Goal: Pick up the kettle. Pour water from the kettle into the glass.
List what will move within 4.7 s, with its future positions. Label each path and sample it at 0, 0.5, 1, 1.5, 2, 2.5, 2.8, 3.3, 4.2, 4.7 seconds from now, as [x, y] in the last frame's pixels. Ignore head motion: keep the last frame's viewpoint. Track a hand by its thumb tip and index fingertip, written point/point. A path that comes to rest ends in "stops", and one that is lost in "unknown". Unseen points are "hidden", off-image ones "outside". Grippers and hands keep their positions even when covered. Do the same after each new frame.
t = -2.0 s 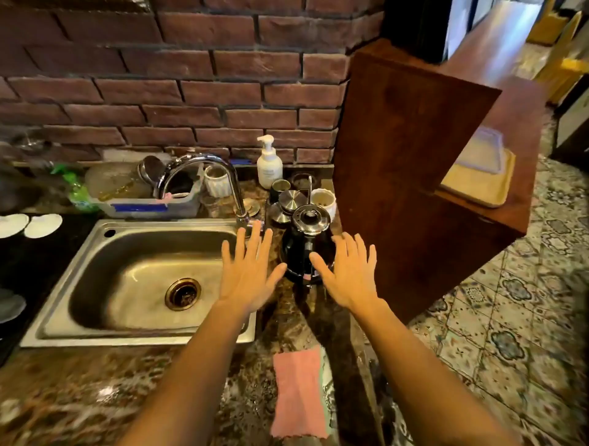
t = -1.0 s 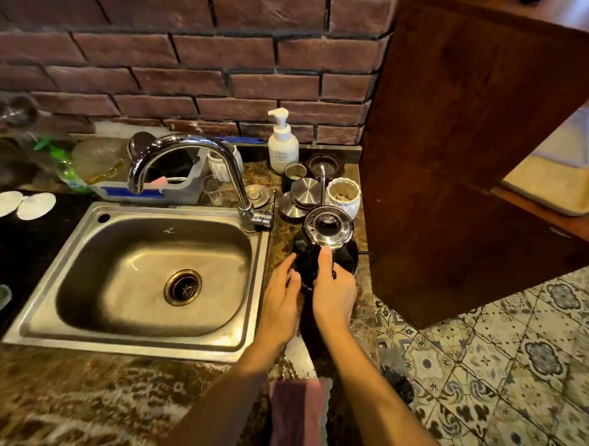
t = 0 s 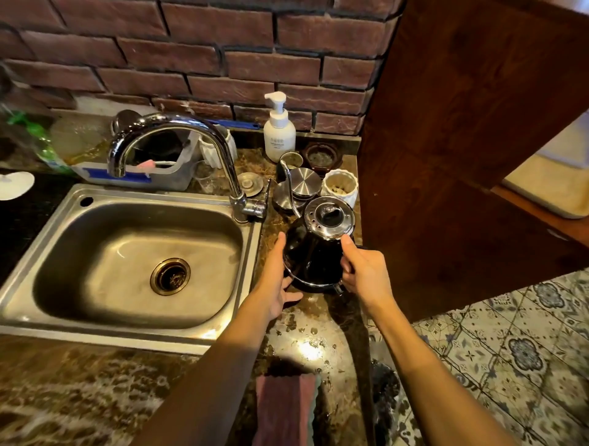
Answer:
black gooseneck kettle: [319, 246] [324, 238] [275, 248] outside hidden hidden hidden outside outside outside
left hand: [285, 234]/[292, 246] [294, 224]/[299, 238] [225, 234]/[253, 242] outside/[16, 429] outside unknown
right hand: [341, 235]/[351, 277] [353, 222]/[370, 268] [314, 228]/[351, 287] outside unknown

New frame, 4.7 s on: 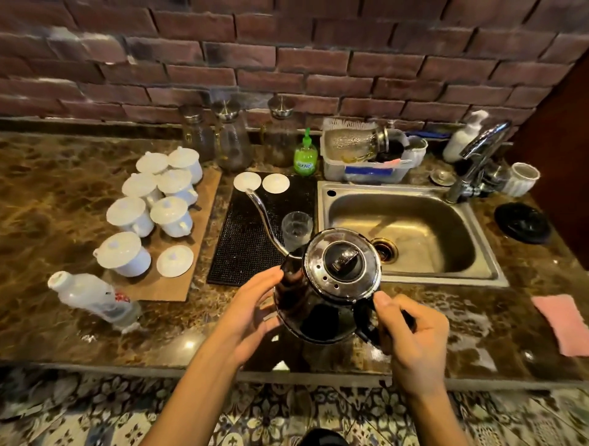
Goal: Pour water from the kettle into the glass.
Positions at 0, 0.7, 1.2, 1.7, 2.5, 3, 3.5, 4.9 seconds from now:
black gooseneck kettle: [328, 290] [359, 254] [336, 263] [320, 285] [328, 280] [334, 272] [338, 264] [346, 246]
left hand: [286, 276]/[291, 272] [323, 238]/[328, 239] [315, 246]/[322, 253] [306, 266]/[312, 283] [315, 273]/[321, 293] [320, 270]/[331, 288] [320, 262]/[335, 280] [332, 252]/[360, 273]
right hand: [381, 296]/[388, 340] [401, 257]/[407, 294] [367, 263]/[366, 305] [345, 272]/[345, 311] [342, 245]/[358, 282] [337, 224]/[355, 254] [330, 208]/[354, 232] [325, 185]/[351, 200]

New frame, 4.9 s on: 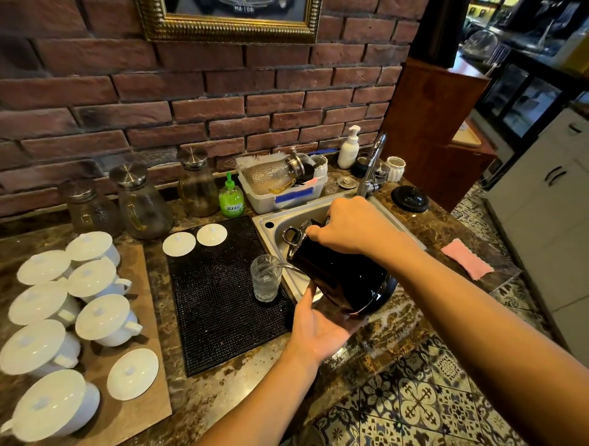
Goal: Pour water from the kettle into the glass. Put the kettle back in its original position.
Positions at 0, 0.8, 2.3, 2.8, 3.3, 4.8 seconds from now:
black gooseneck kettle: [342, 270] [349, 269] [341, 265] [344, 263] [340, 268] [365, 286]
left hand: [326, 281]/[355, 288] [335, 279]/[360, 286] [329, 275]/[356, 280] [332, 273]/[356, 278] [326, 277]/[354, 280] [334, 270]/[339, 276]
right hand: [308, 225]/[338, 230] [314, 221]/[344, 222] [305, 216]/[333, 209] [306, 216]/[333, 213] [303, 222]/[332, 221] [406, 271]/[427, 313]

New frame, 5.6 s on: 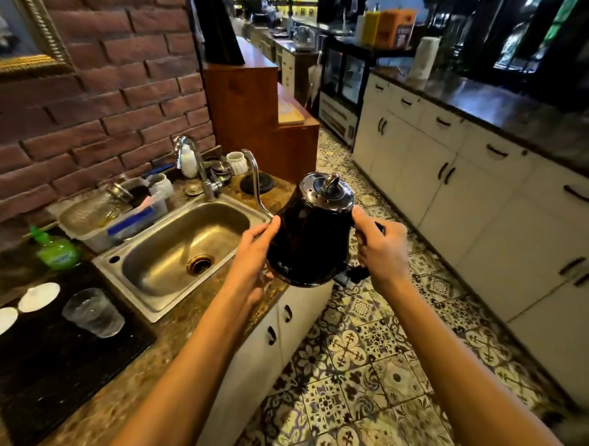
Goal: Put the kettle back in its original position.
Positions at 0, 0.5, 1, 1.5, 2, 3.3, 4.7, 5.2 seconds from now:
black gooseneck kettle: [313, 233] [367, 213] [369, 167] [366, 154] [375, 146] [308, 140] [259, 161] [253, 166]
left hand: [280, 216]/[279, 225] [340, 196]/[331, 203] [347, 144]/[337, 156] [346, 136]/[337, 149] [358, 135]/[351, 143] [294, 136]/[288, 144] [259, 165]/[251, 173] [252, 169]/[244, 176]
right hand: [354, 206]/[364, 250] [418, 188]/[417, 229] [407, 139]/[405, 171] [398, 128]/[398, 156] [409, 117]/[414, 142] [326, 110]/[335, 125] [271, 147]/[274, 156] [263, 154]/[265, 162]

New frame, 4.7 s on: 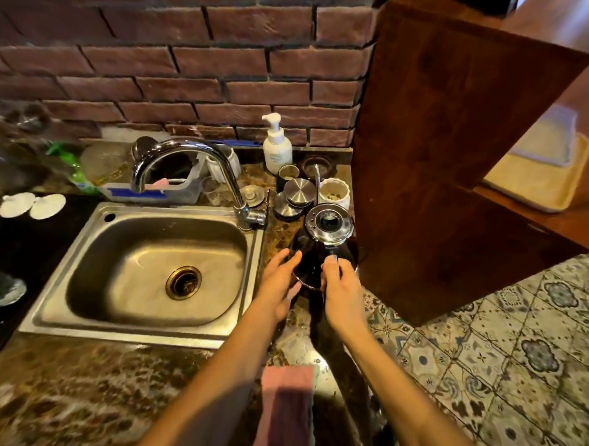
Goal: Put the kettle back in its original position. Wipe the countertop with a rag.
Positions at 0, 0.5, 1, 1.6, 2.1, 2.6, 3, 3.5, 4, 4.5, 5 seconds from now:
black gooseneck kettle: [325, 243] [318, 237] [317, 241] [310, 254] stops
pink and green rag: [286, 406] [286, 406] [286, 406] [286, 406] [286, 417] [286, 422] [279, 430] outside outside outside [161, 387]
left hand: [303, 255]/[294, 250] [295, 248]/[288, 242] [294, 254]/[283, 247] [290, 334]/[289, 319] [281, 373]/[275, 357] [279, 386]/[277, 383] [252, 439]/[246, 429] outside outside outside [79, 375]/[91, 362]
right hand: [330, 255]/[320, 275] [316, 249]/[310, 264] [311, 251]/[302, 266] [291, 285]/[300, 284] [289, 370]/[294, 345] [285, 403]/[282, 364] outside/[243, 418] outside outside outside/[59, 428] [137, 390]/[131, 417]

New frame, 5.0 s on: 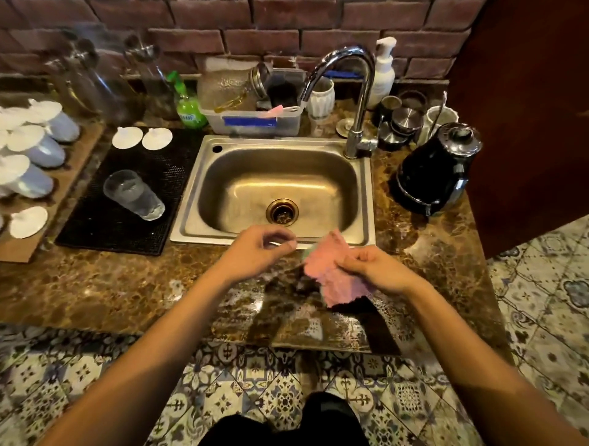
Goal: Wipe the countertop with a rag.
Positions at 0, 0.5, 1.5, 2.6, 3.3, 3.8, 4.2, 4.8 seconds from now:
pink and green rag: [336, 269] [370, 257] [305, 333] [353, 275] [244, 320] [344, 254] [322, 252] [254, 303]
left hand: [296, 246]/[298, 239] [177, 275]/[173, 266] [155, 295]/[151, 271] [158, 293]/[157, 271] [157, 294]/[151, 269] stops
right hand: [338, 261]/[342, 278] [354, 270]/[356, 257] [290, 345]/[292, 327] [343, 283]/[344, 268] [244, 329]/[235, 323] [348, 258]/[336, 252] [307, 254]/[310, 243] [250, 308]/[236, 306]

